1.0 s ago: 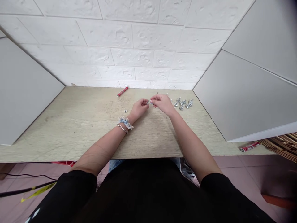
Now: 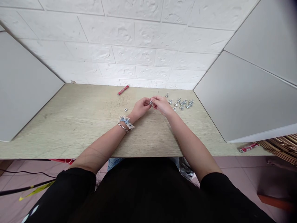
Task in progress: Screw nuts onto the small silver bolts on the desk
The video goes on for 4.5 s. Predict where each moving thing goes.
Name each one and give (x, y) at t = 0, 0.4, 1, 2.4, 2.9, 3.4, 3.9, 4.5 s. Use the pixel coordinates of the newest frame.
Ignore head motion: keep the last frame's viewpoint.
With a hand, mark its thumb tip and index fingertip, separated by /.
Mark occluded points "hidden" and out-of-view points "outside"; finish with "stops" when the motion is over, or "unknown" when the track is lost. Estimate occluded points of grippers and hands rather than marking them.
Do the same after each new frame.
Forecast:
small silver bolt: (150, 103) (152, 104) (151, 103) (140, 96) (142, 98) (146, 99) stops
small silver nut: (126, 110) (126, 110) (126, 110) (137, 114) (143, 112) (149, 109) (150, 108) (150, 106)
left hand: (152, 105)/(152, 103) (151, 102)/(152, 104) (151, 103)/(152, 102) (140, 96)/(141, 97) (144, 99)/(144, 99) (148, 101)/(149, 100) (148, 100)/(148, 103) (149, 102)/(148, 105)
right hand: (149, 99)/(151, 101) (151, 99)/(151, 101) (150, 103)/(148, 103) (137, 119)/(136, 117) (146, 125)/(144, 117) (149, 115)/(149, 114) (150, 111)/(150, 112) (152, 106)/(151, 106)

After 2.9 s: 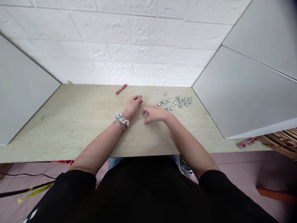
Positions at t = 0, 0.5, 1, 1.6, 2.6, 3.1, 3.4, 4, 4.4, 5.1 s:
small silver bolt: (140, 97) (144, 98) (143, 99) (143, 99) (142, 99) (144, 99) (144, 100) (145, 101) stops
small silver nut: (141, 111) (147, 108) (148, 107) (148, 104) (144, 104) (145, 98) (146, 99) (146, 101) (147, 102) hidden
left hand: (142, 98)/(142, 98) (146, 100)/(147, 98) (146, 98)/(146, 102) (147, 100)/(146, 104) (144, 98)/(144, 102) (145, 100)/(145, 104) (146, 102)/(146, 106) stops
right hand: (145, 124)/(143, 116) (147, 114)/(148, 113) (149, 110)/(149, 111) (151, 105)/(149, 105) (144, 106)/(144, 110) (146, 98)/(143, 95) (146, 100)/(142, 96) (148, 101)/(143, 100) (149, 102)/(144, 103) (147, 100)/(148, 103)

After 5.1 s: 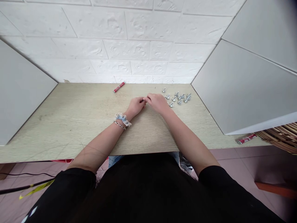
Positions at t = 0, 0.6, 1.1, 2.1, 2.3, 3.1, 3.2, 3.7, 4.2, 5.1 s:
right hand: (145, 98)/(147, 101) (145, 100)/(142, 100) (147, 99)/(141, 97) (147, 99)/(142, 99) (146, 99)/(143, 99) (143, 99)/(146, 105) (144, 99)/(146, 105) (147, 100)/(143, 98) (145, 100)/(144, 100) (144, 97)/(147, 105)

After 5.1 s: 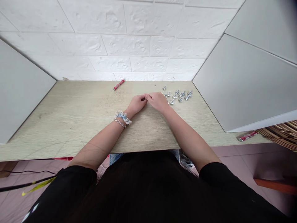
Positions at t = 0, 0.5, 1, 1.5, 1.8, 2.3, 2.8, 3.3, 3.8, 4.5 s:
right hand: (144, 94)/(148, 103) (147, 97)/(144, 99) (147, 96)/(143, 95) (146, 91)/(150, 100) (149, 95)/(144, 94) (146, 94)/(147, 100) (148, 96)/(143, 95) (148, 90)/(148, 97) (147, 93)/(147, 99) (147, 96)/(145, 98)

